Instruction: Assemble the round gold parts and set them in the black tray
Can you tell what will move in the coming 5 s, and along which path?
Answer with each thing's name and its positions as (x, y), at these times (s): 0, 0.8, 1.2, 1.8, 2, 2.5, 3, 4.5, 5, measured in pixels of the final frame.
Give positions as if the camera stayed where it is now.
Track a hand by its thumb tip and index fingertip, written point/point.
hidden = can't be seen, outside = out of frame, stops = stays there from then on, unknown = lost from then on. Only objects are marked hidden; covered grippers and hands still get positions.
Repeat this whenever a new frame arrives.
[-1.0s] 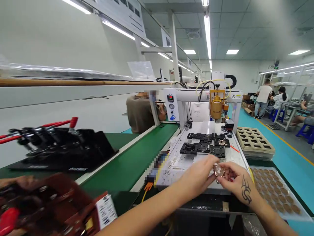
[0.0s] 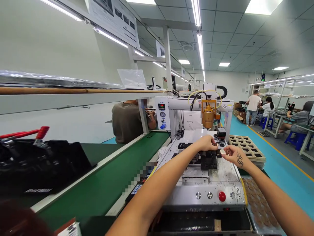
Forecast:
round gold watch case: (223, 152) (214, 152) (209, 147) stops
round gold watch case: (216, 144) (178, 175) (172, 206) outside outside outside (194, 229) outside outside
small brown disc: hidden hidden hidden (200, 224) (200, 224) (203, 227) (206, 230) outside outside
left hand: (218, 147)/(216, 145) (179, 183)/(183, 172) (175, 215)/(180, 199) outside outside outside outside/(201, 233) outside outside
right hand: (220, 154)/(223, 153) (212, 152)/(214, 152) (229, 165)/(229, 163) (220, 235)/outside (210, 226)/(206, 227) outside/(201, 230) outside outside outside

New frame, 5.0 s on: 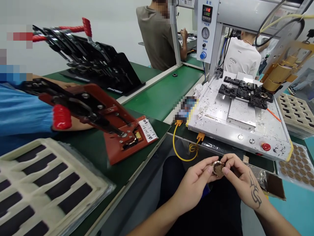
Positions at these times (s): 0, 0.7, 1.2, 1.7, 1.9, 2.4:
round gold watch case: (218, 168) (219, 170) (215, 167) (209, 166) (205, 166) (189, 151)
small brown disc: (219, 170) (219, 171) (216, 167) (209, 167) (204, 168) (186, 155)
left hand: (215, 167)/(221, 158) (218, 170)/(223, 161) (215, 171)/(212, 150) (209, 169)/(210, 169) (206, 167)/(206, 169) (83, 127)/(94, 139)
right hand: (224, 167)/(226, 174) (223, 168)/(225, 175) (217, 168)/(215, 169) (211, 165)/(211, 168) (205, 173)/(203, 156) (190, 159)/(185, 148)

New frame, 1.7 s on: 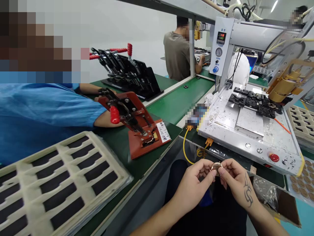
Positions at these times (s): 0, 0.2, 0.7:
round gold watch case: (216, 168) (213, 168) (200, 151)
small brown disc: (216, 168) (213, 168) (200, 151)
left hand: (217, 171)/(217, 171) (214, 168)/(213, 171) (137, 122)/(138, 132)
right hand: (218, 168)/(218, 172) (212, 175)/(212, 158) (200, 159)/(196, 149)

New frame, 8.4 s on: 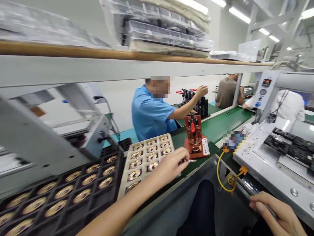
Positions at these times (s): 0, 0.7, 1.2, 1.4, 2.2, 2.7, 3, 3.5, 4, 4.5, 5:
round gold watch case: (189, 161) outside outside outside outside outside outside stops
round gold watch case: hidden outside outside outside outside (310, 164) (283, 189) (267, 215) (267, 210) (267, 209) (272, 202)
left hand: (187, 161)/(188, 164) (296, 183)/(305, 170) outside outside outside (294, 171)/(302, 164) (273, 195)/(282, 191) (259, 220)/(269, 217) (261, 219)/(271, 215) (261, 219)/(269, 215) (267, 212)/(273, 208)
right hand: (252, 200)/(248, 204) (293, 187)/(295, 175) outside outside outside outside outside (289, 220)/(281, 212) (273, 209)/(269, 203) (274, 213)/(268, 203) outside

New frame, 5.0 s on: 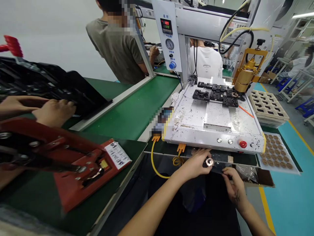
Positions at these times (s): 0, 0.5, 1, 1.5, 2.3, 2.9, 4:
round gold watch case: (209, 162) (205, 169) (201, 177) (199, 181) (202, 182) (199, 180) (170, 182)
small brown disc: hidden (223, 170) (216, 176) (207, 180) (200, 184) (197, 181) (164, 189)
left hand: (209, 169)/(212, 163) (211, 177)/(206, 164) (198, 175)/(203, 167) (195, 180)/(203, 169) (199, 182)/(207, 170) (199, 186)/(202, 165) (141, 192)/(143, 181)
right hand: (225, 175)/(223, 176) (223, 169)/(223, 166) (219, 172)/(221, 177) (210, 174)/(215, 182) (205, 178)/(210, 185) (202, 181)/(200, 179) (175, 186)/(159, 179)

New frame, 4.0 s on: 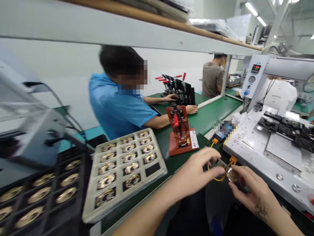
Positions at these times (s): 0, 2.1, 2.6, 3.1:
round gold watch case: (232, 175) (133, 150) (141, 157) (163, 165)
small brown disc: (232, 175) (133, 150) (141, 157) (163, 165)
left hand: (223, 166)/(222, 161) (136, 155)/(140, 149) (139, 164)/(147, 154) (160, 171)/(168, 162)
right hand: (232, 182)/(227, 167) (182, 113)/(185, 119) (173, 121)/(165, 124) (165, 160)/(166, 163)

